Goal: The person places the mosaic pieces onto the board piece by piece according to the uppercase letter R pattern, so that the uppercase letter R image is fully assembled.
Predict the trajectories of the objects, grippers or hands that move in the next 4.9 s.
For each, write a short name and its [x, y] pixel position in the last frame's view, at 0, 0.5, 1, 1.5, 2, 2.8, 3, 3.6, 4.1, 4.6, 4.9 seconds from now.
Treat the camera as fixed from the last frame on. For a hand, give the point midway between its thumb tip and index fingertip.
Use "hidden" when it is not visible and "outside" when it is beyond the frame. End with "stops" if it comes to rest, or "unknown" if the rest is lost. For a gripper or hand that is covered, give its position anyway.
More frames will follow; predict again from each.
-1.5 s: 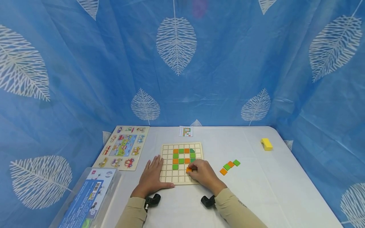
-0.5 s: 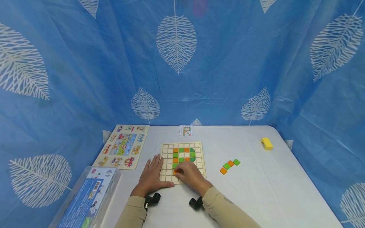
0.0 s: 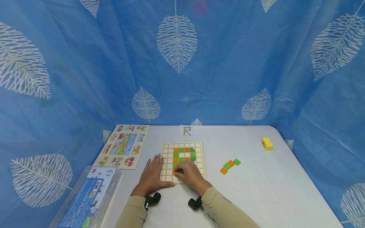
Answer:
right hand: [175, 173] [177, 173] [182, 170] [196, 164] [212, 159] [230, 158] [233, 158] [239, 160] stops

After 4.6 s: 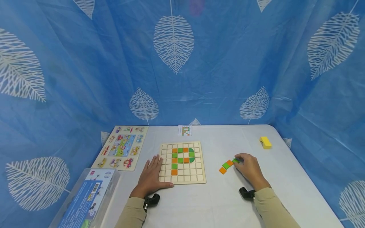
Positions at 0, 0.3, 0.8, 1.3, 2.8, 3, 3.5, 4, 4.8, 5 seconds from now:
green square mosaic tile: [236, 161] [236, 161] [236, 161] [236, 161] [213, 162] [208, 163] [198, 167] [188, 171] [177, 178] [176, 178]
right hand: [237, 161] [237, 162] [238, 162] [238, 161] [214, 162] [209, 163] [198, 168] [188, 172] [177, 179] [175, 179]

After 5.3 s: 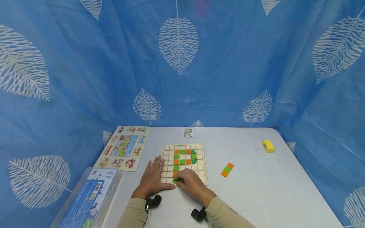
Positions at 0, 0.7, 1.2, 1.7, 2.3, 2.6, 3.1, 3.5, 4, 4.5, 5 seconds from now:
right hand: [176, 181] [176, 182] [183, 178] [195, 172] [210, 166] [217, 164] [226, 164] [229, 165] stops

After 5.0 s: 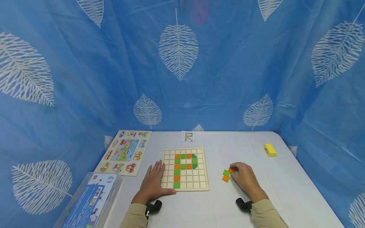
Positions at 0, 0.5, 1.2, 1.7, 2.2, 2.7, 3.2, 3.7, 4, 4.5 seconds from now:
orange square mosaic tile: [232, 170] [232, 169] [219, 171] [204, 173] [193, 174] [186, 174] stops
right hand: [233, 170] [233, 170] [221, 172] [204, 174] [193, 175] [185, 175] [183, 175] [184, 174] [188, 173] [201, 170]

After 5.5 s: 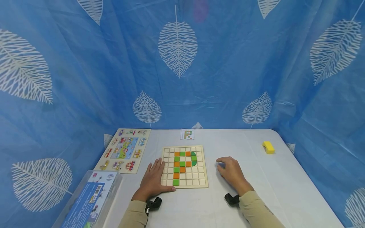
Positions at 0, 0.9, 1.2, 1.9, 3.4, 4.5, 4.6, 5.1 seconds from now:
green square mosaic tile: [225, 170] [225, 170] [225, 170] [225, 170] [205, 170] [190, 175] stops
right hand: [219, 164] [228, 165] [227, 165] [227, 170] [206, 170] [190, 175] stops

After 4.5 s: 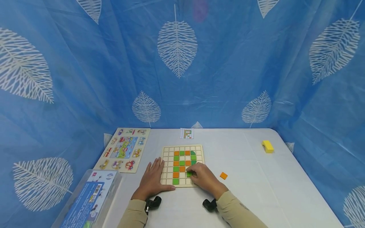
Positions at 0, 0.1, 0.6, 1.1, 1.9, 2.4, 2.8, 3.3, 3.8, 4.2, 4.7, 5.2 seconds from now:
orange square mosaic tile: [224, 176] [224, 176] [224, 176] [224, 176] [224, 176] [224, 176] [224, 176] [224, 176] [224, 176] [224, 175] [222, 175] [214, 175]
right hand: [190, 175] [189, 175] [190, 175] [190, 175] [197, 171] [207, 166] [215, 166] [221, 168] [222, 171] [222, 175] [220, 175] [212, 175]

